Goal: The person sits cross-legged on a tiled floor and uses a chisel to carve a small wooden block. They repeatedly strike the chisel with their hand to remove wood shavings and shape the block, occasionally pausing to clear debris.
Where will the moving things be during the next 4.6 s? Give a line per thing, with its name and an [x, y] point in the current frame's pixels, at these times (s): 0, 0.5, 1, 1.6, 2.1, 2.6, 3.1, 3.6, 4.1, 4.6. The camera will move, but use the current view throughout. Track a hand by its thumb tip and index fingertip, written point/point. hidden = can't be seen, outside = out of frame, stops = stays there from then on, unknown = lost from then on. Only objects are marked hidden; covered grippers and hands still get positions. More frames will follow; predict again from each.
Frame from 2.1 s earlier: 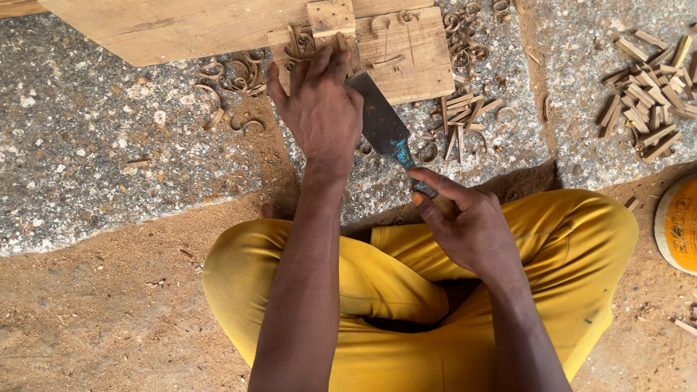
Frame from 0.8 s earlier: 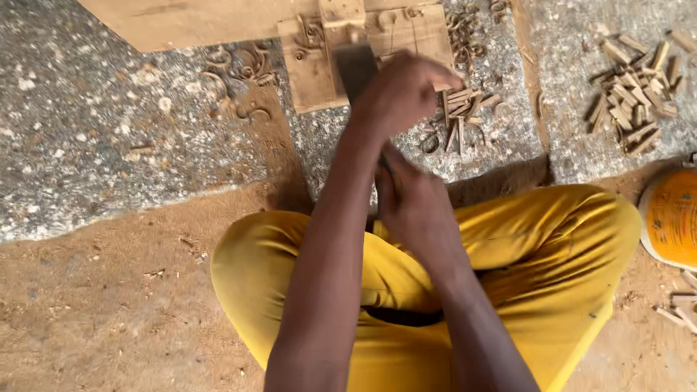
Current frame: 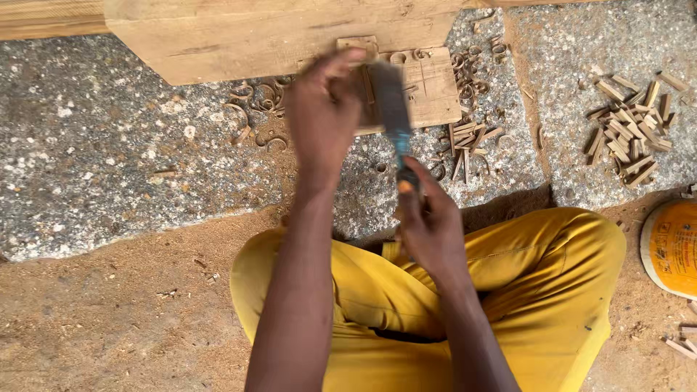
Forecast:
wide chisel with blue neck: [399, 133] [412, 165] [401, 157] [382, 122] [425, 152] [392, 143] [389, 117] [444, 160] [438, 160] [423, 166]
left hand: [339, 81]/[364, 54] [356, 101]/[366, 77] [348, 106]/[371, 83] [362, 87]/[366, 85] [343, 100]/[359, 70] [361, 103]/[366, 101] [350, 101]/[371, 73] [359, 104]/[371, 71] [366, 108]/[375, 85] [358, 114]/[374, 85]
right hand: [402, 193]/[401, 160] [422, 226]/[426, 191] [409, 212]/[410, 180] [384, 174]/[387, 143] [431, 214]/[432, 181] [398, 196]/[400, 163] [391, 169]/[395, 135] [439, 212]/[446, 185] [437, 215]/[444, 187] [422, 227]/[433, 193]

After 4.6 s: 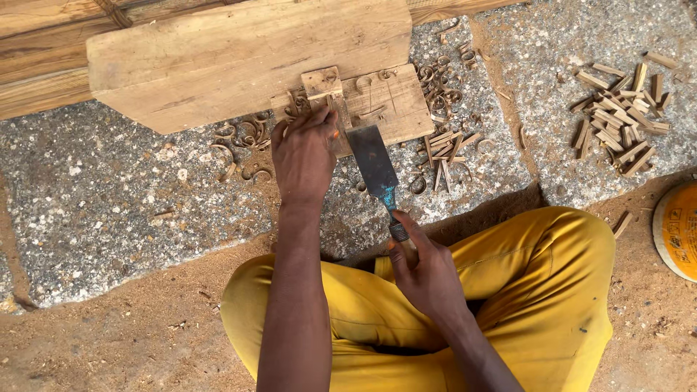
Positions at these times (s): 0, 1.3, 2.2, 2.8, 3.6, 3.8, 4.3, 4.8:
wide chisel with blue neck: [382, 187] [344, 162] [387, 182] [382, 187] [362, 186] [360, 189] stops
small wooden stick: [332, 110] [315, 104] [325, 108] stops
left hand: [324, 146]/[334, 118] [319, 141]/[329, 133] [328, 134]/[335, 116] [331, 147]/[334, 119] stops
right hand: [389, 246]/[397, 211] [349, 217]/[350, 180] [394, 234]/[402, 204] [391, 244]/[394, 207] [373, 250]/[376, 214] [371, 247]/[373, 210] [364, 249]/[364, 214] [366, 248]/[367, 214]

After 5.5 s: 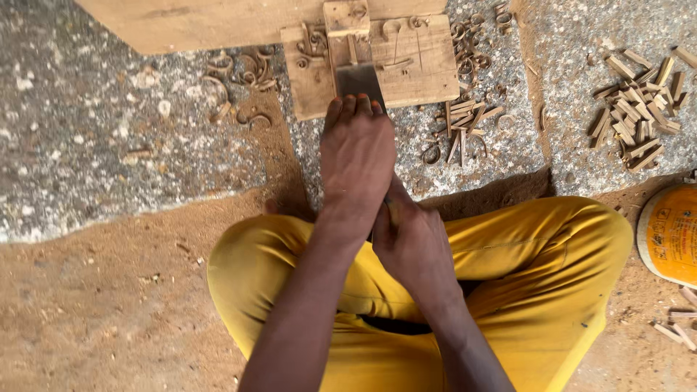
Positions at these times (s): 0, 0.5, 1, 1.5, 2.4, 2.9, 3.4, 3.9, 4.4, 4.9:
wide chisel with blue neck: [365, 100] [380, 117] [403, 162] [395, 158] [381, 139] [365, 106] [404, 157] [398, 156] [387, 130] [381, 113]
small wooden stick: [352, 50] [353, 54] [355, 58] [356, 57] [350, 56] [351, 65] [352, 73] [360, 51] [360, 51] hidden
left hand: [369, 124]/[370, 113] [341, 105]/[348, 65] [337, 95]/[359, 69] [341, 107]/[358, 70] [365, 102]/[369, 102] [343, 97]/[363, 68] [339, 87]/[344, 51] [345, 86]/[347, 59] [365, 102]/[366, 102] [352, 107]/[371, 75]
right hand: [381, 206]/[379, 172] [390, 191]/[392, 150] [409, 229]/[416, 190] [402, 225]/[408, 184] [380, 202]/[383, 159] [360, 179]/[365, 138] [405, 225]/[414, 186] [401, 223]/[409, 185] [389, 194]/[396, 153] [378, 182]/[386, 142]

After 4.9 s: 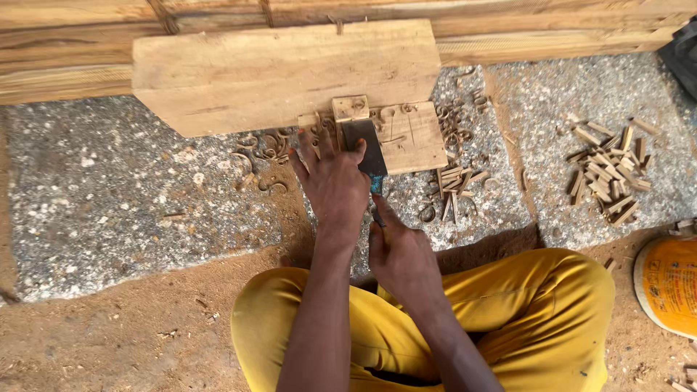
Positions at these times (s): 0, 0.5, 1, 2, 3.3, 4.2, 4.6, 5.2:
wide chisel with blue neck: [374, 174] [408, 190] [405, 211] [407, 207] [372, 173] [427, 220] [426, 219] [545, 221]
small wooden stick: hidden hidden hidden [358, 126] hidden [373, 141] [385, 139] hidden
left hand: [349, 170]/[364, 144] [368, 145]/[368, 125] [347, 161]/[365, 137] [337, 152]/[360, 133] [344, 154]/[359, 138] [365, 134]/[367, 118] [382, 149]/[362, 118] [411, 161]/[399, 139]
right hand: [374, 232]/[379, 197] [407, 245]/[415, 217] [409, 263]/[414, 236] [415, 269]/[421, 233] [374, 227]/[376, 193] [430, 276]/[435, 250] [430, 272]/[432, 247] [522, 275]/[531, 249]

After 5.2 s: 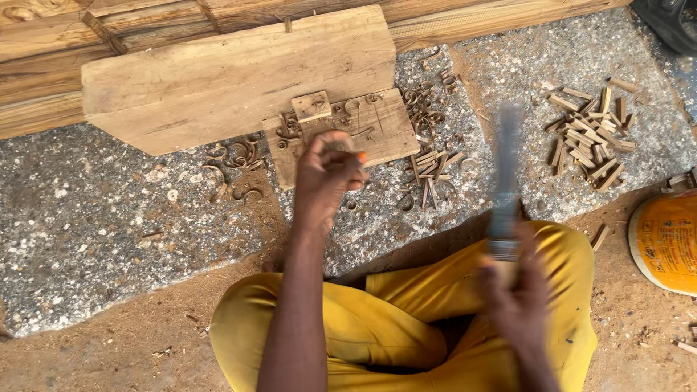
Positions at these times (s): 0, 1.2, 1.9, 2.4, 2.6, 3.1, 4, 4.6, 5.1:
wide chisel with blue neck: [504, 201] [560, 215] [539, 214] [539, 218] [545, 218] [539, 220] [621, 225] [643, 234] [641, 227]
left hand: [363, 155]/[352, 135] [403, 210]/[397, 201] [385, 217]/[394, 210] [374, 223]/[385, 215] [372, 239]/[378, 225] [404, 268]/[392, 262] [539, 199]/[538, 202] [579, 160]/[589, 155] [565, 163]/[563, 159]
right hand: [485, 259]/[494, 232] [556, 261]/[574, 247] [545, 263]/[569, 244] [546, 269]/[565, 249] [546, 269]/[567, 251] [546, 265]/[559, 255] [614, 259]/[590, 250] [627, 262]/[594, 252] [621, 255]/[586, 248]

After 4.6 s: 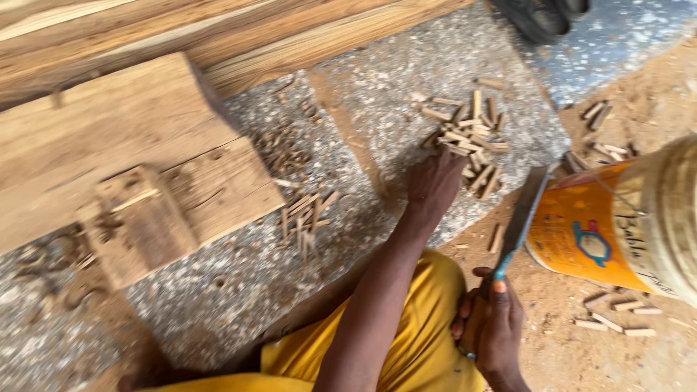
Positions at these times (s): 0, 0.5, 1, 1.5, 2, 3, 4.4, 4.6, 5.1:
wide chisel with blue neck: [512, 248] [509, 240] [505, 253] [490, 227] [567, 229] [519, 228] [514, 247] [511, 252] [512, 252]
small wooden stick: hidden hidden [372, 268] [330, 262] [266, 253] [166, 230] hidden [200, 294] [196, 285]
left hand: [452, 168]/[461, 158] [441, 170]/[440, 166] [367, 251]/[377, 243] [417, 245]/[408, 231] [312, 252]/[306, 215] [157, 221]/[150, 218] [178, 274]/[176, 277] [204, 281]/[192, 293] [190, 265]/[184, 282]
right hand: [502, 283]/[475, 272] [496, 276]/[468, 269] [502, 276]/[480, 273] [492, 263]/[464, 262] [548, 264]/[530, 258] [505, 267]/[494, 261] [504, 270]/[492, 263] [504, 266]/[493, 257] [498, 266]/[493, 263]

